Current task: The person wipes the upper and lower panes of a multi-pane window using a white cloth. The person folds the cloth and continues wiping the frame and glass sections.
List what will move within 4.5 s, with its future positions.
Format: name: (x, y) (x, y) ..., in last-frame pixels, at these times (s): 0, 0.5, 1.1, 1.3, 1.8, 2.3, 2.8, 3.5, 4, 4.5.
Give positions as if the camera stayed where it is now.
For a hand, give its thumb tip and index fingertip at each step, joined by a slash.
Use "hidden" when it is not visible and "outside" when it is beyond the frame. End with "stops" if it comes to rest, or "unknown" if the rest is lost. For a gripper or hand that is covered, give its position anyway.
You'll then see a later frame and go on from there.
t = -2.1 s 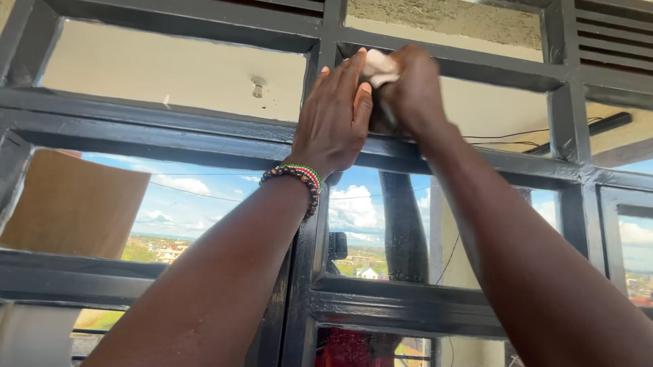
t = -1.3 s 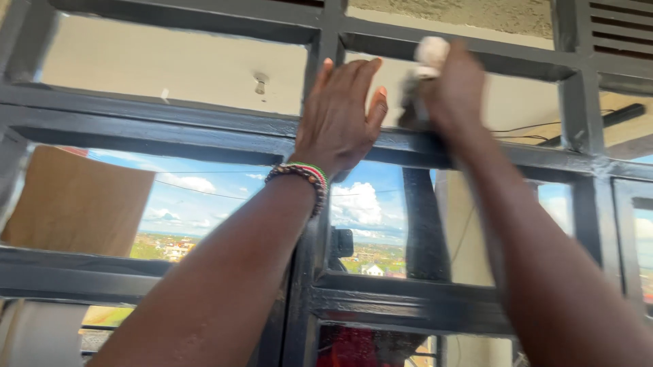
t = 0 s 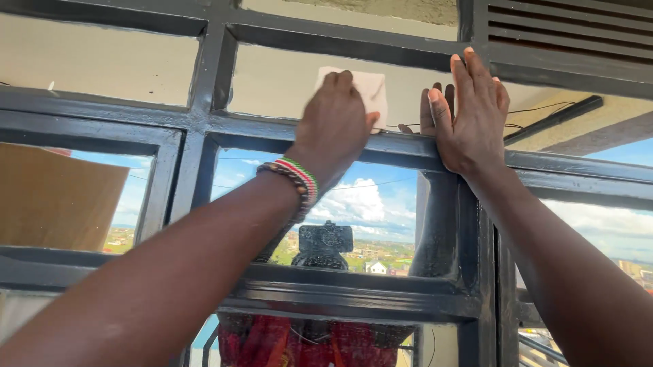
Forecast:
white cloth: (359, 94) (384, 93) (442, 68) (439, 104) (420, 93) hidden hidden (420, 121) (317, 84) (277, 77)
left hand: (381, 118)/(343, 112) (373, 120)/(380, 107) (444, 88)/(438, 88) (438, 120)/(434, 117) (418, 101)/(411, 108) (420, 93)/(423, 89) (433, 89)/(424, 103) (421, 115)/(423, 123) (307, 83)/(323, 83) (273, 78)/(281, 67)
right hand: (435, 92)/(454, 59) (475, 73)/(468, 53) (482, 65)/(470, 52) (489, 59)/(470, 44) (444, 65)/(455, 35) (452, 58)/(473, 24) (459, 60)/(478, 26) (454, 65)/(467, 37) (445, 64)/(461, 35) (417, 72)/(441, 35)

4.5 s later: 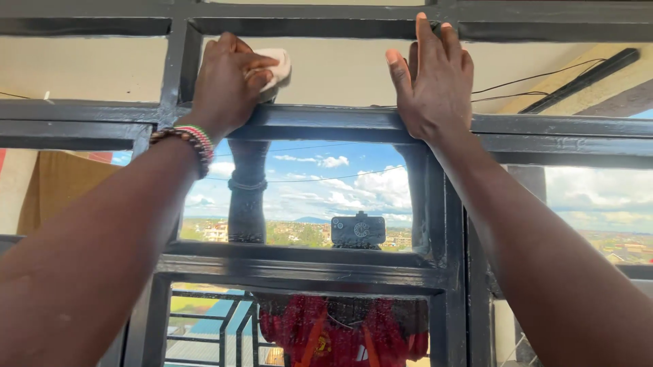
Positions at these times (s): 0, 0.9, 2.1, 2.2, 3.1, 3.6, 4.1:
white cloth: (270, 69) (386, 30) (322, 29) (390, 46) (302, 52) (395, 77) (392, 46)
left hand: (266, 70)/(274, 60) (387, 53)/(391, 47) (322, 52)/(326, 42) (395, 76)/(400, 68) (304, 73)/(311, 50) (390, 96)/(405, 86) (412, 71)/(419, 62)
right hand: (394, 55)/(422, 16) (384, 48)/(409, 4) (401, 43)/(426, 1) (404, 45)/(421, 5) (415, 46)/(424, 19) (417, 45)/(434, 10) (419, 38)/(431, 10)

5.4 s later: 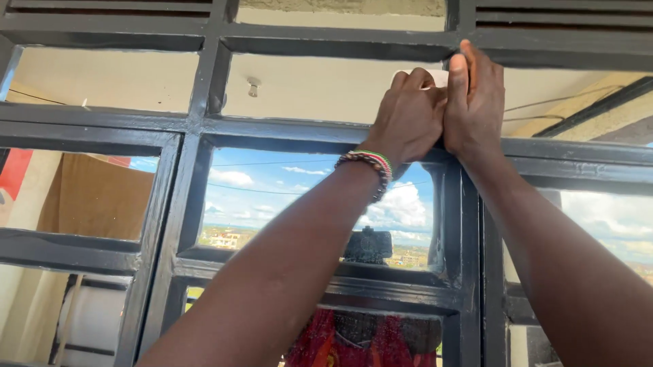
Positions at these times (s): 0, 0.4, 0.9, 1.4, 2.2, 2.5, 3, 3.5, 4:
white cloth: (433, 79) (412, 53) (433, 63) (388, 67) (324, 72) (370, 90) (378, 82) (266, 70) (396, 99)
left hand: (446, 99)/(448, 102) (422, 68)/(415, 60) (440, 76)/(435, 87) (433, 88)/(437, 87) (320, 87)/(314, 72) (369, 99)/(375, 99) (377, 85)/(376, 84) (270, 92)/(266, 71) (395, 111)/(404, 114)
right hand: (458, 61)/(461, 44) (447, 58)/(453, 41) (448, 60)/(468, 26) (453, 61)/(469, 29) (401, 87)/(431, 42) (374, 74)/(403, 30) (378, 58)/(408, 15) (381, 58)/(409, 16) (406, 55)/(417, 19)

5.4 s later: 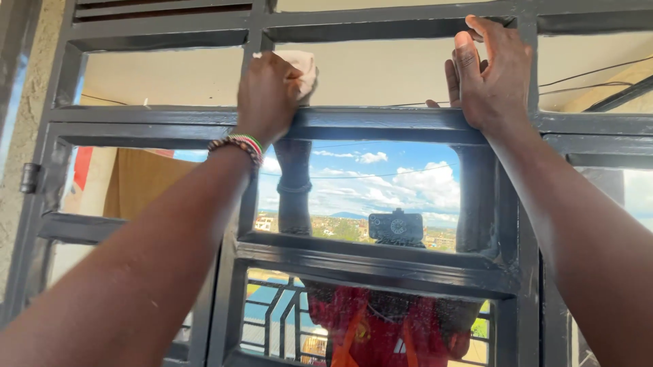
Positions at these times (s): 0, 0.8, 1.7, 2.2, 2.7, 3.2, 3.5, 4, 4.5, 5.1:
white cloth: (297, 73) (387, 107) (377, 142) (445, 163) (381, 165) (312, 150) (310, 171) (336, 179) (422, 170) (432, 167)
left hand: (295, 82)/(295, 77) (318, 129)/(329, 116) (280, 140)/(291, 131) (276, 140)/(282, 133) (277, 138)/(282, 129) (269, 138)/(286, 124) (260, 139)/(282, 122) (281, 155)/(299, 133) (288, 159)/(291, 125) (291, 155)/(298, 123)
right hand: (463, 38)/(468, 19) (392, 125)/(384, 112) (370, 138)/(370, 145) (440, 179)/(452, 170) (380, 189)/(378, 160) (305, 171)/(296, 149) (302, 188)/(293, 170) (347, 202)/(336, 179) (424, 190)/(428, 167) (435, 190)/(442, 162)

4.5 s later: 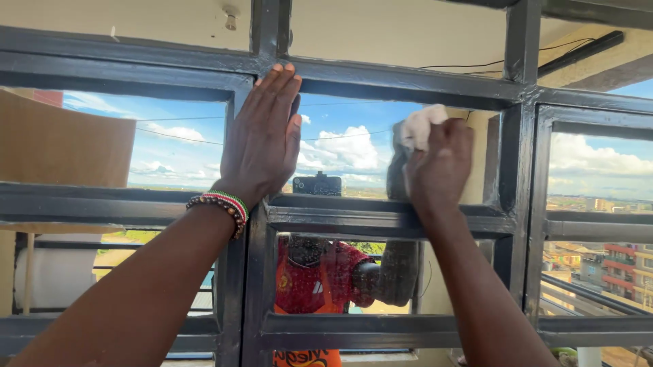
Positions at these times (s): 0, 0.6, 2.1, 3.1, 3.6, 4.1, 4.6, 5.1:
white cloth: (421, 127) (431, 124) (289, 166) (393, 193) (388, 192) (344, 192) (291, 190) (303, 131)
left hand: (298, 119)/(299, 78) (302, 114)/(306, 76) (281, 99)/(297, 76) (315, 143)/(309, 89) (298, 139)/(307, 94) (279, 136)/(300, 97) (279, 144)/(296, 95) (275, 137)/(292, 87)
right hand: (422, 147)/(428, 125) (433, 147)/(441, 119) (296, 168)/(291, 165) (401, 206)/(394, 201) (403, 195)/(391, 187) (359, 199)/(341, 195) (288, 191)/(287, 181) (322, 160)/(300, 131)

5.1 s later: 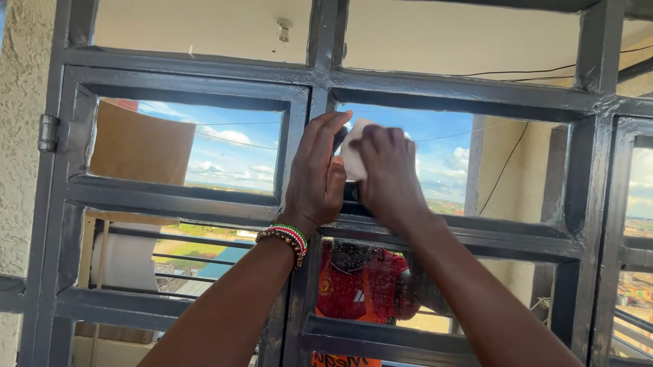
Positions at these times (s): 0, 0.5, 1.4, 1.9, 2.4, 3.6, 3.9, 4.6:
white cloth: (356, 148) (379, 185) (383, 144) (402, 152) (429, 177) (492, 175) (495, 169) (474, 186)
left hand: (334, 155)/(351, 109) (339, 157)/(361, 118) (347, 160)/(365, 119) (378, 179)/(386, 133) (398, 184)/(412, 140) (441, 170)/(450, 120) (404, 180)/(418, 132) (423, 183)/(444, 144)
right hand: (373, 176)/(354, 148) (365, 202)/(373, 195) (357, 150)/(371, 159) (367, 164)/(375, 152) (408, 172)/(414, 177) (472, 181)/(473, 176) (482, 180)/(483, 175) (455, 190)/(466, 197)

